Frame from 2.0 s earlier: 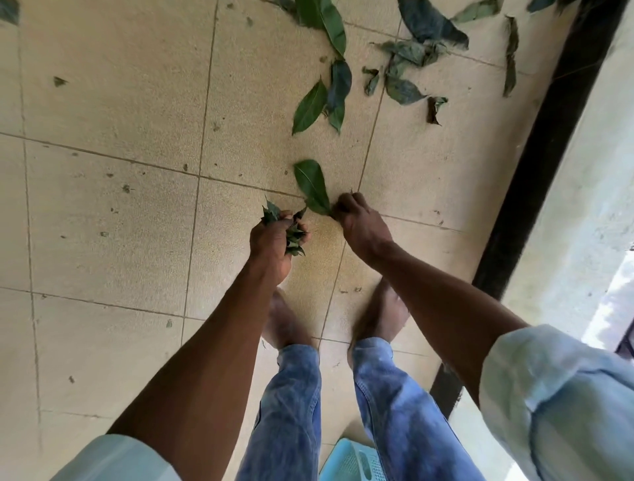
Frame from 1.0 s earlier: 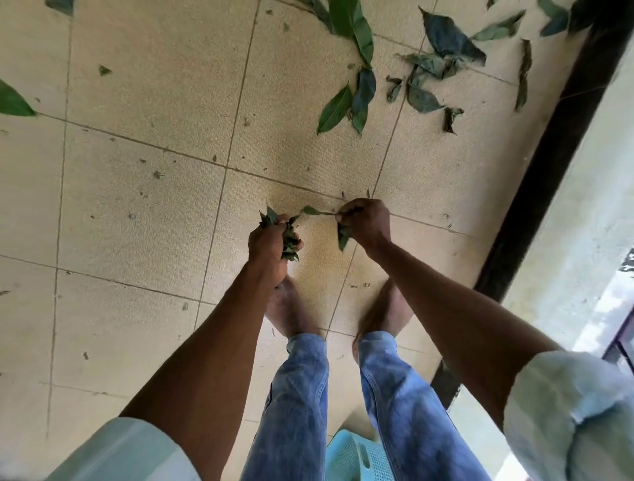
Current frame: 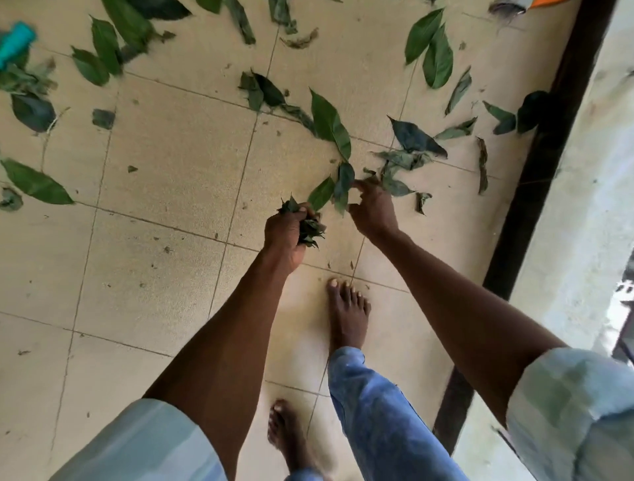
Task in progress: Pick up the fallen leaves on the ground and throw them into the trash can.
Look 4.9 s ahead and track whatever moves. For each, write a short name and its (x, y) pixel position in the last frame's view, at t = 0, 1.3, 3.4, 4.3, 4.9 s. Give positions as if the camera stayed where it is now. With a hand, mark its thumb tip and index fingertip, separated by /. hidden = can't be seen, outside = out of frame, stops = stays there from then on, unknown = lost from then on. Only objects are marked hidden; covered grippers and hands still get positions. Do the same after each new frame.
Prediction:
bunch of green leaves: (307, 226) (289, 182) (362, 204) (337, 195) (342, 185)
left hand: (307, 215)/(311, 210) (283, 177)/(288, 171) (377, 185)/(375, 191) (326, 195)/(333, 184) (335, 182)/(341, 174)
right hand: (350, 204)/(352, 183) (315, 211)/(313, 183) (381, 207)/(381, 205) (370, 240)/(366, 223) (392, 196)/(385, 189)

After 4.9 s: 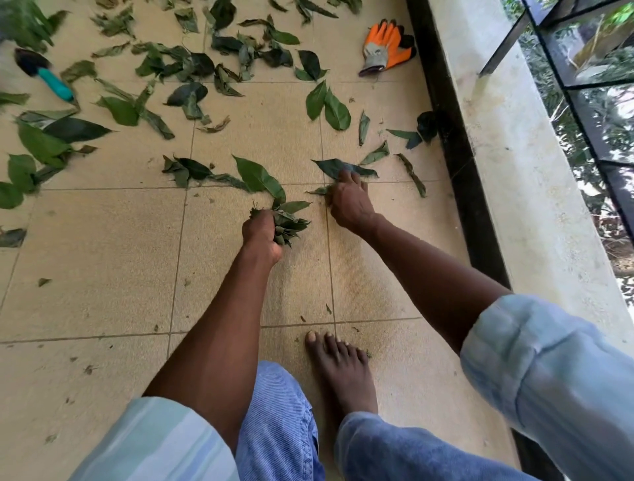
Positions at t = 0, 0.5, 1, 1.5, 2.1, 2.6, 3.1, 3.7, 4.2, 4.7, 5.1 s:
bunch of green leaves: (287, 223) (291, 220) (290, 216) (312, 209) (330, 207) (308, 214) (280, 227) (232, 237) (222, 229) (250, 233) (252, 233)
broad green leaf sprig: (258, 178) (258, 178) (258, 178) (258, 178) (258, 178) (258, 178) (258, 178) (258, 178) (249, 171) (307, 224) (304, 243)
left hand: (278, 221)/(283, 214) (285, 219)/(289, 210) (290, 206)/(286, 199) (314, 198)/(305, 193) (332, 198)/(321, 195) (308, 203)/(297, 199) (275, 218)/(274, 207) (239, 214)/(242, 212) (218, 222)/(219, 216) (248, 223)/(246, 219) (252, 223)/(248, 219)
right hand: (335, 203)/(327, 202) (341, 218)/(336, 210) (344, 191)/(342, 184) (329, 346)/(333, 313) (342, 338)/(352, 309) (345, 329)/(334, 307) (324, 209)/(321, 195) (225, 228)/(239, 213) (270, 195)/(241, 174) (311, 228)/(308, 210) (306, 239)/(297, 244)

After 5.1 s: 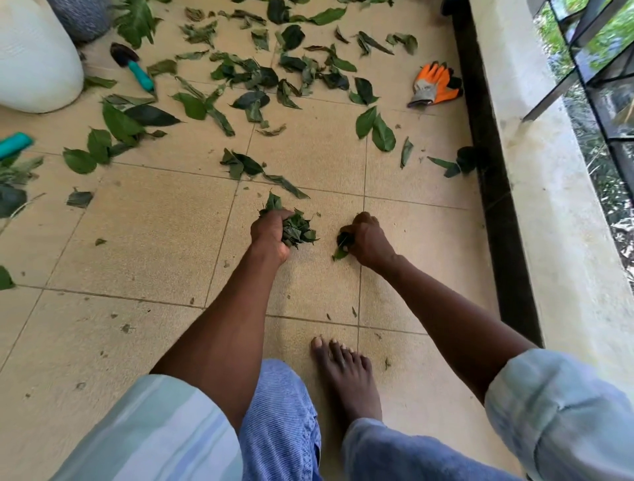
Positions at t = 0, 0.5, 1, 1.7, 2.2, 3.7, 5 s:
bunch of green leaves: (295, 228) (294, 227) (257, 229) (229, 235) (238, 240) (217, 234) (208, 234)
broad green leaf sprig: (343, 244) (335, 261) (312, 225) (280, 206) (289, 216) hidden hidden
dark crumpled leaf cluster: (241, 164) (241, 164) (241, 164) (241, 164) (241, 164) (259, 214) hidden
left hand: (297, 219)/(294, 215) (297, 216)/(293, 212) (258, 217)/(254, 213) (227, 226)/(227, 223) (239, 227)/(237, 223) (218, 220)/(213, 218) (209, 222)/(205, 218)
right hand: (349, 239)/(339, 243) (345, 259)/(333, 250) (321, 228)/(323, 216) (283, 199)/(283, 196) (285, 213)/(284, 206) (272, 216)/(261, 208) (267, 165)/(262, 164)

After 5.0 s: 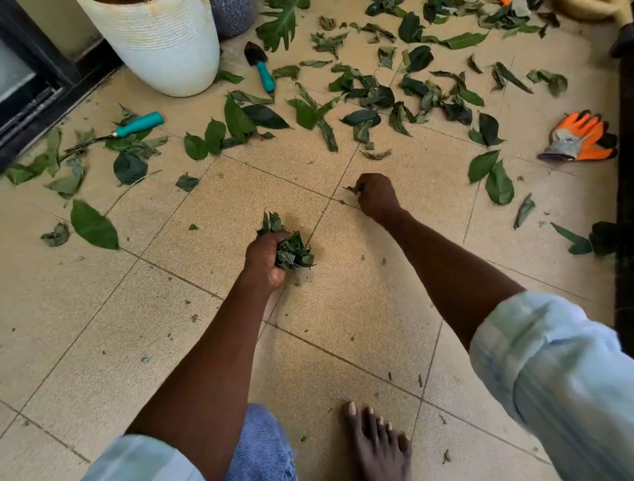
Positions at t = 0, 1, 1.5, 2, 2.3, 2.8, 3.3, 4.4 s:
bunch of green leaves: (291, 251) (270, 250) (232, 259) (284, 254) (295, 250) (58, 232) hidden hidden
left hand: (295, 239)/(293, 235) (265, 242)/(263, 238) (221, 250)/(216, 245) (279, 245)/(277, 241) (287, 233)/(281, 224) unknown
right hand: (365, 192)/(359, 189) (337, 246)/(335, 241) (276, 231)/(270, 228) (333, 268)/(319, 263) (331, 243)/(328, 229) unknown

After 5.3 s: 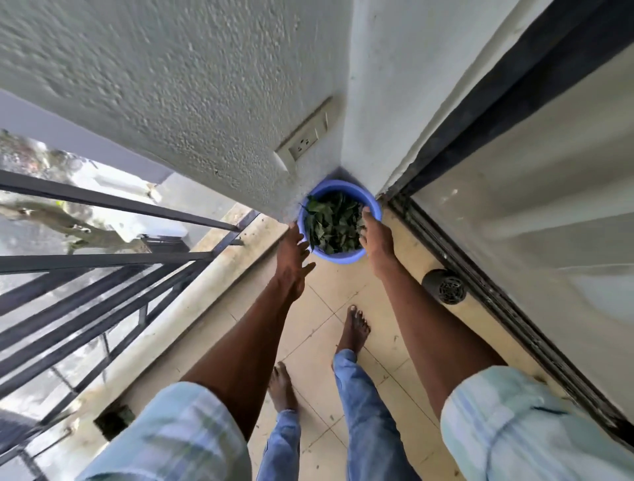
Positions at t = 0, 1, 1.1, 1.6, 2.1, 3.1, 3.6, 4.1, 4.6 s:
left hand: (299, 223)/(310, 231) outside outside outside outside outside outside outside (502, 480)/(508, 471)
right hand: (360, 209)/(356, 223) outside outside outside outside outside outside outside outside

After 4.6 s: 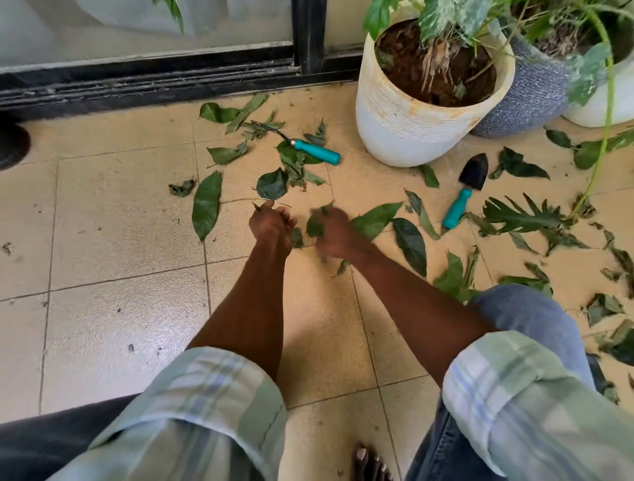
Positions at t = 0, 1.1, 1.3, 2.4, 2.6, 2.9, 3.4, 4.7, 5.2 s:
small bunch of green leaves: (293, 236) (314, 236) (336, 220) (240, 231) (226, 231) (226, 231) (229, 235) (160, 237) (191, 227)
large green leaf: (207, 204) (207, 204) (207, 204) (207, 204) (207, 204) (207, 204) (207, 204) (187, 211) (218, 203)
round dark leaf: (272, 183) (272, 183) (272, 183) (272, 183) (264, 188) (261, 229) hidden hidden hidden
left hand: (271, 215)/(275, 204) (308, 202)/(322, 221) (328, 190)/(348, 210) (232, 225)/(232, 222) (217, 224)/(219, 220) (212, 219)/(219, 217) (203, 199)/(235, 206) (150, 231)/(145, 225) (178, 218)/(181, 212)
right hand: (320, 239)/(314, 210) (367, 239)/(362, 232) (334, 217)/(343, 209) (295, 222)/(298, 203) (272, 190)/(271, 184) (261, 227)/(260, 224) (222, 224)/(220, 216) (194, 202)/(193, 200) (235, 202)/(221, 195)

